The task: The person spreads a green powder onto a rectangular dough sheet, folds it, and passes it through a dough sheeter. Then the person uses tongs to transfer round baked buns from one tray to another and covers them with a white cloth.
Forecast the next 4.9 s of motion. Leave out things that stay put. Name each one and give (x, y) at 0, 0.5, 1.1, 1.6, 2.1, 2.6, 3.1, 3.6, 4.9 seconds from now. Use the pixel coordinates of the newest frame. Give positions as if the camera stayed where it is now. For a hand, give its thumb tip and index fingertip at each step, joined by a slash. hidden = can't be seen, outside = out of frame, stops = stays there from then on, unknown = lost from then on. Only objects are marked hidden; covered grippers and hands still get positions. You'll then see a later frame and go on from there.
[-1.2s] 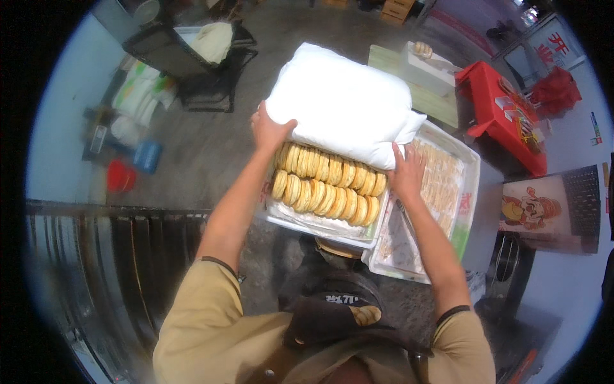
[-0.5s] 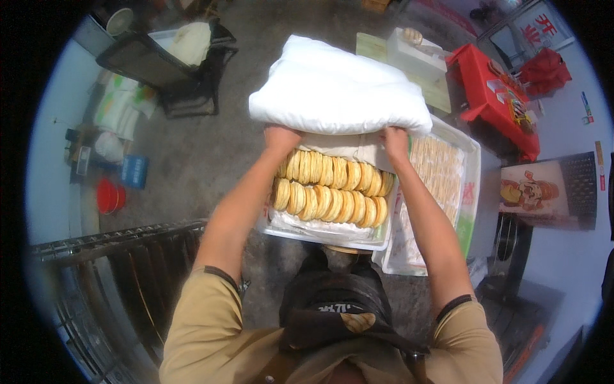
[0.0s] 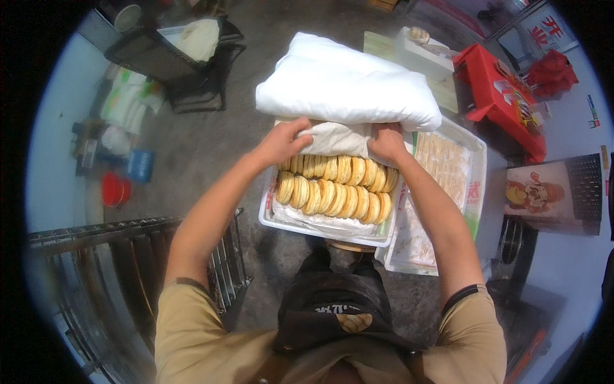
white padded quilt: (345, 86) (345, 86) (346, 115) (336, 154) (333, 153) (326, 148) (293, 139) stops
beige cloth: (336, 138) (340, 177) (333, 202) hidden hidden hidden hidden hidden hidden
white plastic tray with green patches: (441, 192) (441, 192) (441, 192) (441, 192) (441, 192) (435, 198) (434, 195) (435, 197) (424, 247)
left hand: (308, 139)/(305, 132) (279, 191)/(278, 183) (270, 145)/(246, 118) (227, 202)/(229, 187) (281, 140)/(262, 128) (256, 150)/(237, 140) (269, 244)/(248, 244) (252, 237)/(255, 229) (358, 304)/(359, 303)
right hand: (370, 138)/(376, 130) (398, 216)/(394, 205) (411, 166)/(423, 158) (417, 243)/(412, 235) (401, 150)/(408, 146) (458, 221)/(468, 217) (459, 236)/(457, 239) (458, 238)/(457, 239) (386, 234)/(384, 235)

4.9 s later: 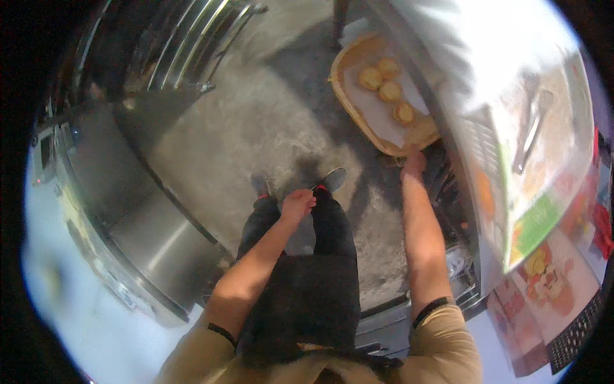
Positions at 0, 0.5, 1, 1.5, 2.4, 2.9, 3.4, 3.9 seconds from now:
paper-lined wicker basket: (386, 96) (414, 88) (412, 80) stops
round baked bun: (404, 113) (404, 113) (400, 113) (396, 90) (379, 67) (376, 63) (372, 53) (390, 57)
round baked bun: (390, 92) (390, 92) (390, 92) (389, 92) (374, 70) (373, 65) (371, 56) (387, 60)
round baked bun: (388, 68) (388, 68) (388, 68) (388, 68) (370, 69) (369, 66) (369, 59) (384, 62)
round baked bun: (370, 79) (370, 79) (370, 79) (370, 79) (370, 79) (360, 66) (362, 60) (377, 61)
left hand: (310, 192)/(311, 192) (289, 179)/(291, 178) (295, 202)/(295, 203) (296, 197)/(297, 198) (296, 201)/(297, 203) (295, 207)/(298, 209) stops
right hand: (411, 142)/(407, 143) (417, 119)/(428, 117) (401, 115)/(408, 118) (397, 90)/(403, 88) (387, 73)/(384, 71) (380, 61)/(373, 60) (380, 53)/(378, 50) (397, 57)/(397, 57)

